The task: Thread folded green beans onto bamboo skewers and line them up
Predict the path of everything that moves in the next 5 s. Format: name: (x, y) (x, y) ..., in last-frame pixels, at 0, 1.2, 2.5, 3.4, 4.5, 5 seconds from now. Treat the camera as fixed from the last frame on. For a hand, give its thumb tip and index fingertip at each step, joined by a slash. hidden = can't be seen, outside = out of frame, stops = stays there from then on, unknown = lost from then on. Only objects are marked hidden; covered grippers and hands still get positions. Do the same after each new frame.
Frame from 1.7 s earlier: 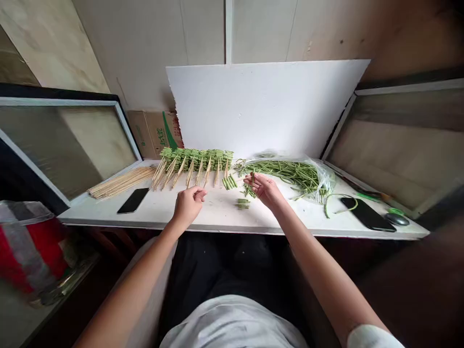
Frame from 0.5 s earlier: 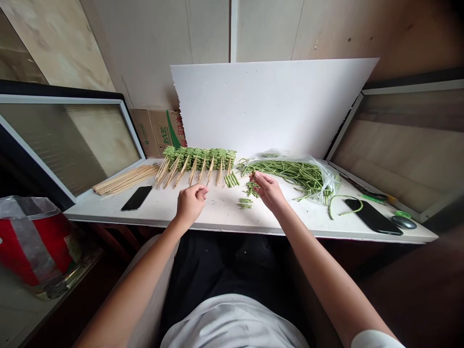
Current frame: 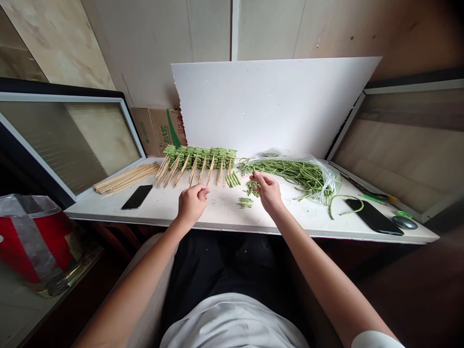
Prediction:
short green bean piece: hidden hidden (255, 176) (253, 175) (245, 176) (239, 173)

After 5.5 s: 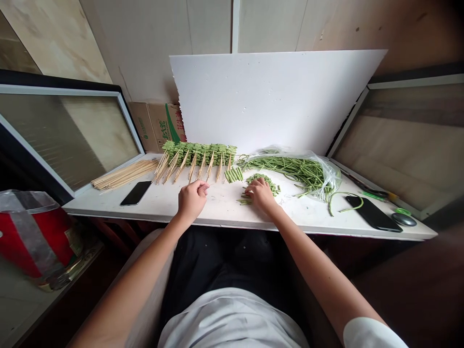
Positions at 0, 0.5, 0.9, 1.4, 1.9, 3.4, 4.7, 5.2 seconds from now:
short green bean piece: (246, 196) (257, 171) (256, 172) (256, 171) (256, 173) hidden hidden hidden
short green bean piece: hidden hidden hidden hidden hidden (247, 184) (255, 173) (254, 173)
right hand: (247, 191)/(244, 193) (260, 169)/(256, 170) (257, 169)/(256, 170) (257, 170)/(256, 170) (257, 170)/(256, 170) (245, 182)/(244, 180) (257, 170)/(254, 170) (256, 170)/(253, 171)

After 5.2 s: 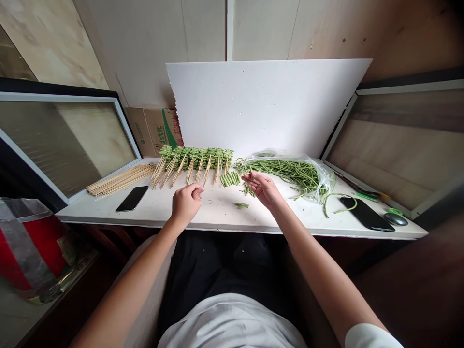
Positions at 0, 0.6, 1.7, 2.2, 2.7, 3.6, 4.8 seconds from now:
short green bean piece: hidden hidden hidden hidden hidden (240, 204) (247, 175)
left hand: (199, 190)/(203, 191) (198, 190)/(204, 192) (193, 191)/(201, 191) (191, 191)/(200, 190) (187, 190)/(198, 191) (188, 188)/(195, 187) (190, 191)/(199, 188)
right hand: (253, 173)/(249, 174) (251, 174)/(249, 175) (247, 176)/(247, 177) (246, 174)/(246, 176) (242, 177)/(242, 180) (239, 205)/(240, 205) (249, 172)/(246, 173)

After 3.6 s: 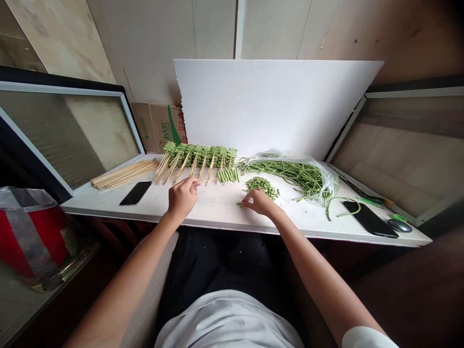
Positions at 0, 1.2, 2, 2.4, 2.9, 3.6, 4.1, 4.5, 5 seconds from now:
short green bean piece: (243, 204) (251, 175) (251, 174) (251, 173) (251, 173) (248, 175) (244, 176) hidden hidden
short green bean piece: hidden (248, 206) (248, 206) (248, 206) (248, 206) (248, 206) (248, 206) (248, 206) (249, 189)
right hand: (241, 204)/(243, 205) (254, 172)/(251, 173) (253, 173)/(250, 174) (253, 172)/(250, 173) (252, 173)/(250, 175) (249, 175)/(248, 177) (246, 176)/(242, 178) (247, 208)/(246, 209) (246, 190)/(247, 189)

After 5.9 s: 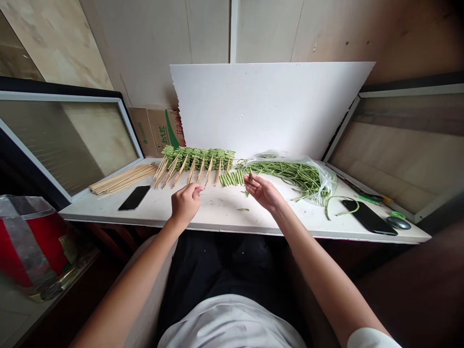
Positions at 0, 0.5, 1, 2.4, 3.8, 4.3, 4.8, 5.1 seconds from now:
short green bean piece: (243, 209) (243, 209) (243, 209) (250, 175) (249, 177) (249, 177) (246, 178) (245, 178)

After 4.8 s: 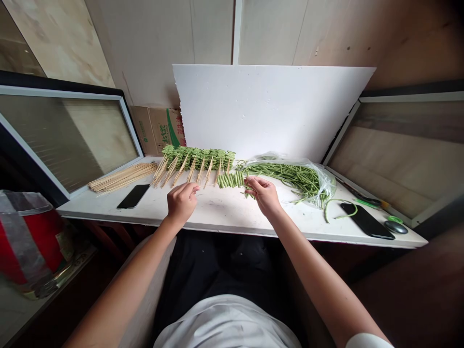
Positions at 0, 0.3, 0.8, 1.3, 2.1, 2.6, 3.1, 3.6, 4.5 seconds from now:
right hand: (248, 177)/(247, 180) (247, 178)/(247, 179) (246, 179)/(246, 181) (247, 179)/(246, 181) (245, 179)/(245, 179) (244, 180)/(245, 182) (244, 180)/(245, 184) (240, 184)/(241, 187) (234, 185)/(237, 190)

